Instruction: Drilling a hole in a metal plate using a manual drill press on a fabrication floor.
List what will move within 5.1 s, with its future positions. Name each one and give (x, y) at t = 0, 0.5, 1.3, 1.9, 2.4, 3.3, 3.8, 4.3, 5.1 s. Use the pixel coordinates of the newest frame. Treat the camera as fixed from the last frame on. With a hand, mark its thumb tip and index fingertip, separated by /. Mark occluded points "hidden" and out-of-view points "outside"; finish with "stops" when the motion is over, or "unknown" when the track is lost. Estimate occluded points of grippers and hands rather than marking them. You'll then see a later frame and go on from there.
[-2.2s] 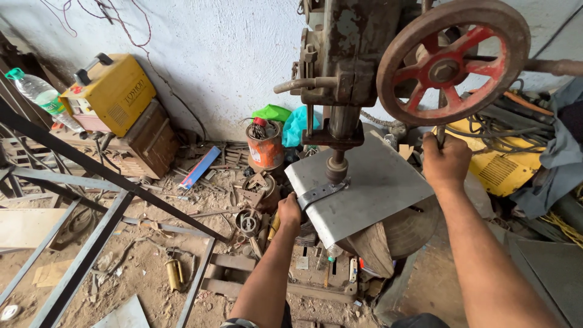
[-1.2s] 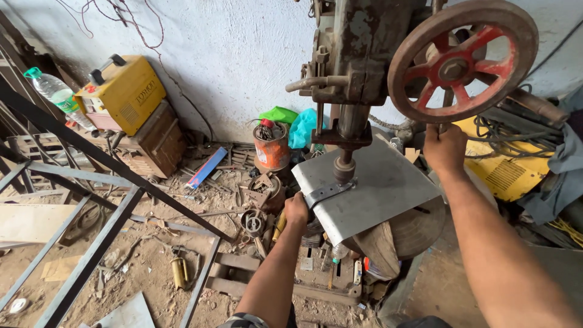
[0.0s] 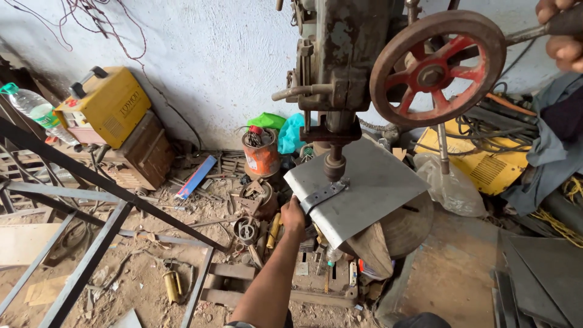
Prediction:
drill press feed lever with black grip: (538, 78) (544, 54) (470, 135) (445, 142) stops

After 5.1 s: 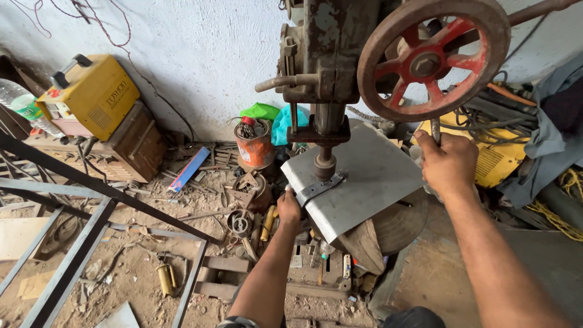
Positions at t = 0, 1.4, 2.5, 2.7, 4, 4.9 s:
right hand: (417, 132)/(423, 161) (420, 132)/(427, 157) (420, 131)/(425, 157) (420, 132)/(425, 155) (423, 131)/(429, 150) (422, 131)/(431, 150)

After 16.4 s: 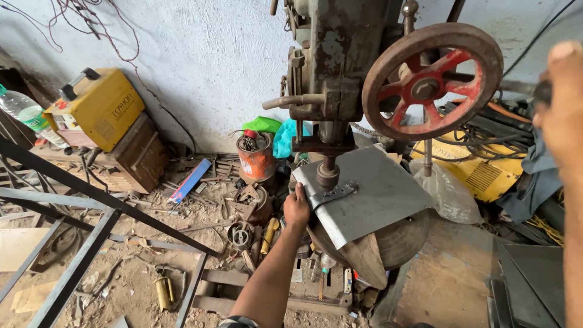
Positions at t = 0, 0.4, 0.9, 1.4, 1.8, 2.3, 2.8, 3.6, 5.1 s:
drill press feed lever with black grip: (532, 90) (474, 138) (463, 130) (458, 130) (453, 132) (449, 132) (455, 140) stops
right hand: (556, 64)/(541, 80) (497, 138)/(497, 127) (454, 140)/(452, 132) (443, 138)/(444, 139) (440, 139)/(437, 133) (439, 139)/(443, 140) (430, 147)/(448, 160) (426, 151)/(449, 168) (429, 149)/(443, 167)

